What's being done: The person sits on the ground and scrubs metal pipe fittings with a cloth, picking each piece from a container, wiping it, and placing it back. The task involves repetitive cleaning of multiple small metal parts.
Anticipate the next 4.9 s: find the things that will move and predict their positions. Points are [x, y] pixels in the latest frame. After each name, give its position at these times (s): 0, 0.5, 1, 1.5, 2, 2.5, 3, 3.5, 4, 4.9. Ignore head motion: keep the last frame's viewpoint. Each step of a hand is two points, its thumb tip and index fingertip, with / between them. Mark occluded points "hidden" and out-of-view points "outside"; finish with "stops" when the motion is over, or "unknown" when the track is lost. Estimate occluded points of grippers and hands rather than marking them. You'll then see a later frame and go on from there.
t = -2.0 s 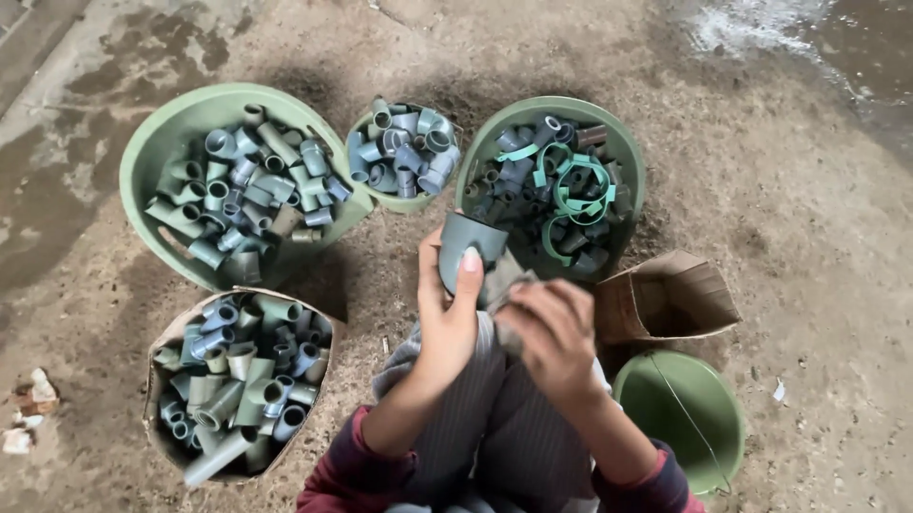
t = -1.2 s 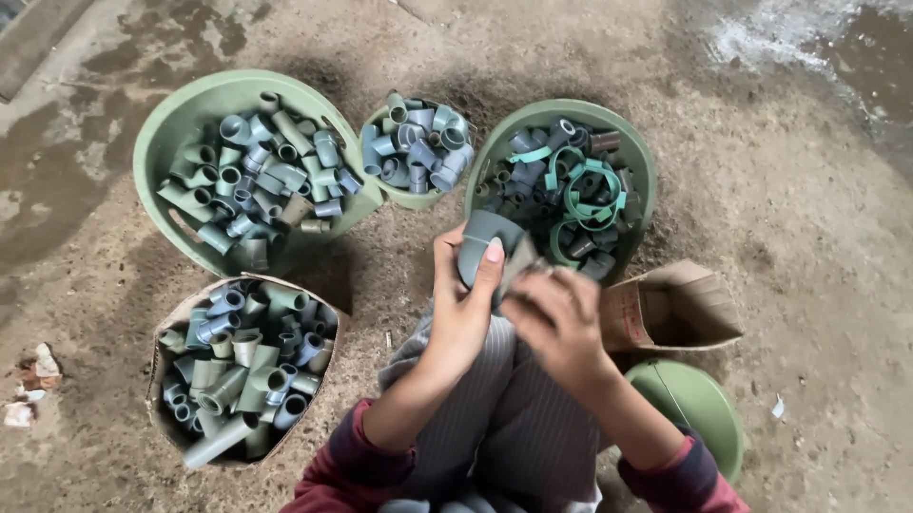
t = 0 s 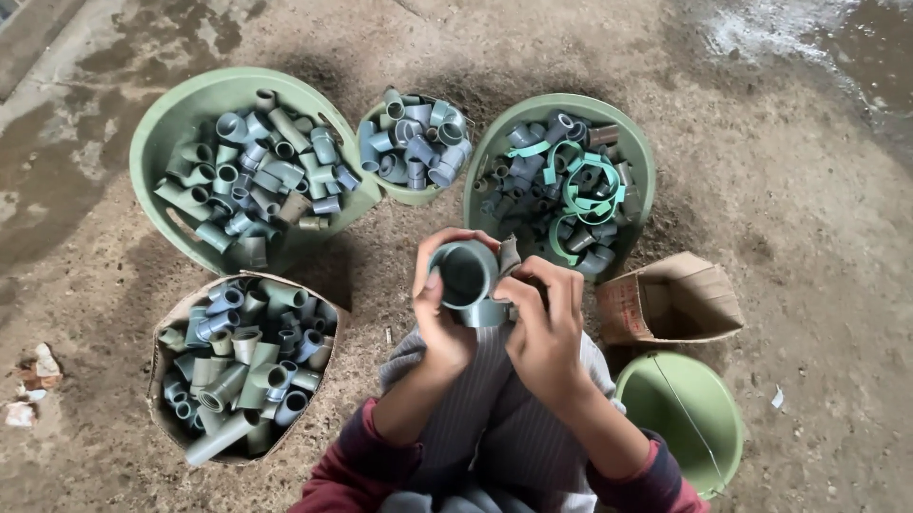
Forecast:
gray-green elbow pipe fitting: [469, 282] [467, 289] [304, 278] [265, 322] [282, 318] [267, 322] stops
gray-brown cloth: [509, 259] [505, 274] [389, 304] [306, 323] [329, 305] [516, 264] [542, 201] [552, 195] [583, 254] [546, 269]
blue-gray tee pipe fitting: [524, 171] [524, 171] [524, 171] [524, 171] [524, 171] [524, 171] [533, 166] [535, 155] [550, 226] [506, 300]
left hand: [429, 274]/[470, 232] [416, 272]/[458, 240] [251, 300]/[234, 270] [229, 342]/[231, 309] [250, 320]/[261, 289] [502, 277]/[508, 268] [523, 181]/[517, 168] [523, 164]/[519, 162] [521, 238]/[495, 209] [517, 296]/[511, 266]
right hand: [525, 290]/[499, 292] [533, 291]/[510, 291] [328, 257]/[359, 244] [271, 308]/[300, 302] [348, 305]/[328, 291] [513, 243]/[521, 235] [528, 196]/[535, 195] [541, 193]/[549, 177] [585, 257]/[600, 214] [539, 280]/[537, 263]

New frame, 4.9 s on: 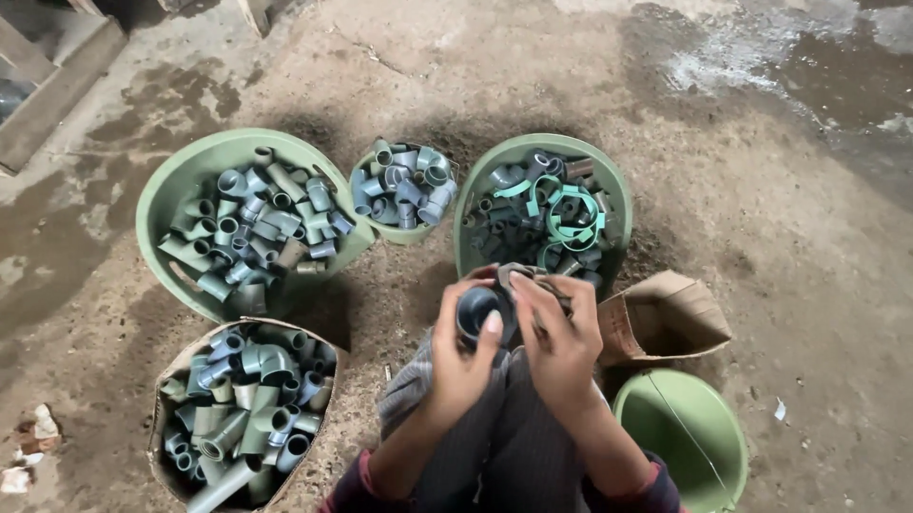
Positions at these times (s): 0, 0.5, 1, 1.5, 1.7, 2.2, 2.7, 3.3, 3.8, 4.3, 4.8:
gray-brown cloth: [525, 284] [505, 292] [489, 300] [489, 311] [474, 328] [507, 319] [495, 319] [506, 310] [531, 304] [545, 298] [542, 296]
blue-gray tee pipe fitting: [485, 308] [457, 302] [463, 302] [452, 294] [447, 282] [466, 286] [449, 274] [456, 268] [478, 270] [490, 267] [477, 277]
left hand: [499, 309]/[492, 282] [463, 306]/[456, 279] [463, 345]/[464, 294] [440, 316]/[446, 296] [405, 295]/[426, 284] [458, 299]/[457, 282] [418, 285]/[429, 235] [435, 289]/[437, 236] [436, 288]/[455, 267] [490, 293]/[456, 266] [461, 265]/[455, 233]
right hand: [520, 294]/[516, 278] [494, 319]/[487, 290] [497, 292]/[490, 277] [489, 303]/[483, 289] [466, 342]/[468, 316] [510, 326]/[494, 313] [491, 335]/[471, 325] [518, 301]/[509, 282] [524, 304]/[522, 290] [544, 295]/[540, 267] [513, 312]/[494, 310]

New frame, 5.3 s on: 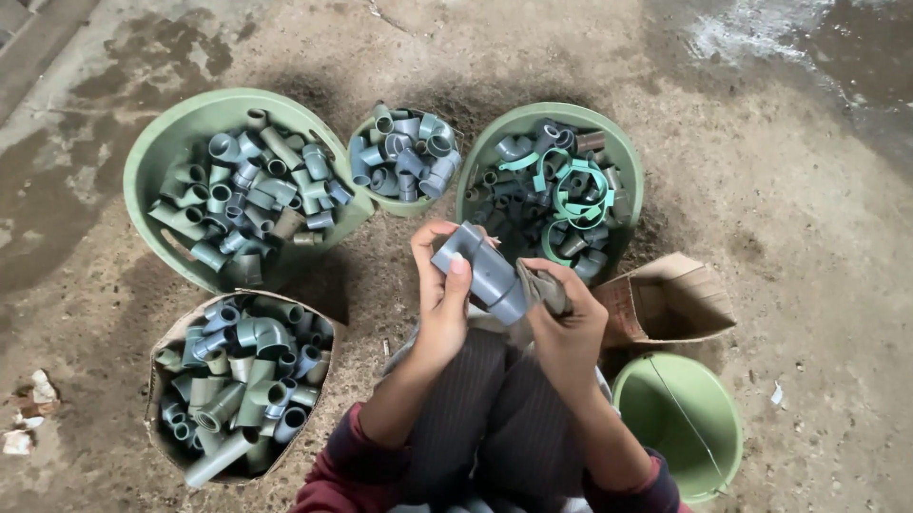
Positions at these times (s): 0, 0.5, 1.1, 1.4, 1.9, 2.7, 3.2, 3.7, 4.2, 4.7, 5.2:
gray-brown cloth: [542, 291] [562, 259] [525, 249] [538, 254] [493, 291] [532, 273] [543, 281] [544, 278] [521, 285] [552, 279] [521, 294]
blue-gray tee pipe fitting: [482, 274] [503, 238] [487, 255] [491, 257] [479, 270] [489, 308] [505, 283] [506, 280] [489, 270] [491, 271] [482, 260]
left hand: [456, 259]/[447, 230] [470, 251]/[462, 219] [493, 273]/[471, 231] [479, 264]/[474, 223] [451, 266]/[462, 228] [452, 257]/[501, 205] [529, 328]/[502, 248] [521, 310]/[509, 264] [488, 260]/[492, 265] [479, 265]/[492, 244] [473, 257]/[464, 222]
right hand: [537, 301]/[524, 263] [510, 285]/[492, 259] [520, 260]/[502, 236] [557, 258]/[529, 241] [492, 277]/[479, 270] [530, 262]/[512, 250] [539, 266]/[536, 263] [545, 265]/[550, 252] [531, 286]/[511, 287] [559, 263]/[556, 245] [524, 262]/[528, 279]

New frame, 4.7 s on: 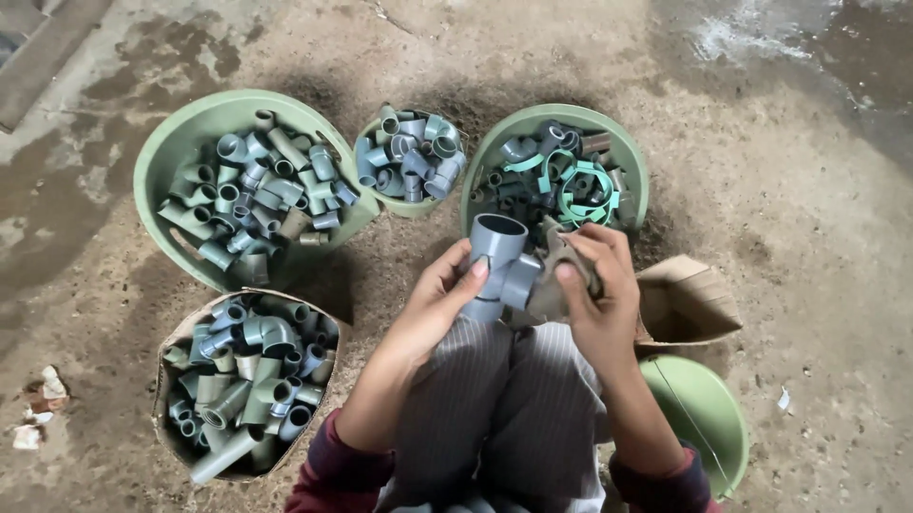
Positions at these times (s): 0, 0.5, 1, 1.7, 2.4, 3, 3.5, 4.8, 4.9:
gray-brown cloth: [558, 276] [526, 292] [520, 293] [522, 288] [523, 292] [502, 286] [517, 314] [540, 270] [557, 276]
blue-gray tee pipe fitting: [498, 268] [489, 259] [477, 258] [488, 247] [484, 276] [486, 270] [497, 264] [505, 297] [503, 296]
left hand: [486, 262]/[499, 241] [480, 255]/[471, 220] [466, 255]/[464, 226] [453, 232]/[474, 214] [432, 257]/[482, 214] [426, 261]/[491, 218] [506, 270]/[497, 215] [432, 295]/[477, 219] [410, 276]/[485, 215]
right hand: [565, 261]/[562, 243] [530, 261]/[534, 278] [514, 279]/[507, 264] [501, 275]/[519, 275] [517, 309]/[513, 293] [510, 296]/[506, 274] [522, 283]/[503, 297] [550, 273]/[552, 260] [570, 248]/[561, 229]

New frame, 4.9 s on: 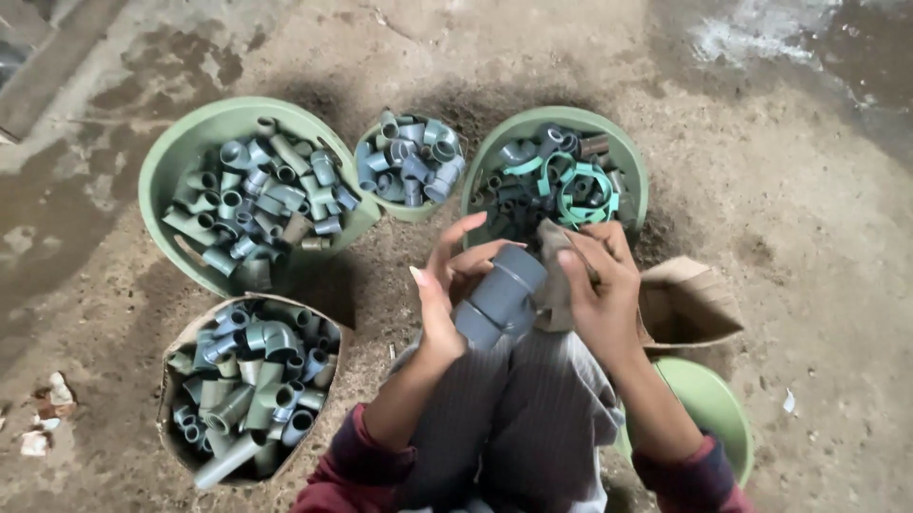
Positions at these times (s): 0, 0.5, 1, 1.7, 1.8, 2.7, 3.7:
gray-brown cloth: [555, 276] [570, 278] [569, 277] [537, 291] [534, 292] [526, 285] [492, 299]
blue-gray tee pipe fitting: [501, 296] [519, 294] [521, 301] [493, 267] [495, 261] [502, 270] [497, 238]
left hand: [409, 277]/[482, 217] [528, 320]/[523, 254] [500, 271]/[526, 247] [462, 251]/[475, 220] [472, 258]/[475, 220] [484, 250]/[501, 245] [467, 228]/[474, 197]
right hand: [567, 249]/[558, 230] [549, 257]/[562, 286] [561, 281]/[562, 273] [545, 292]/[522, 273] [535, 295]/[523, 272] [527, 286]/[509, 274] [518, 302]/[488, 286]

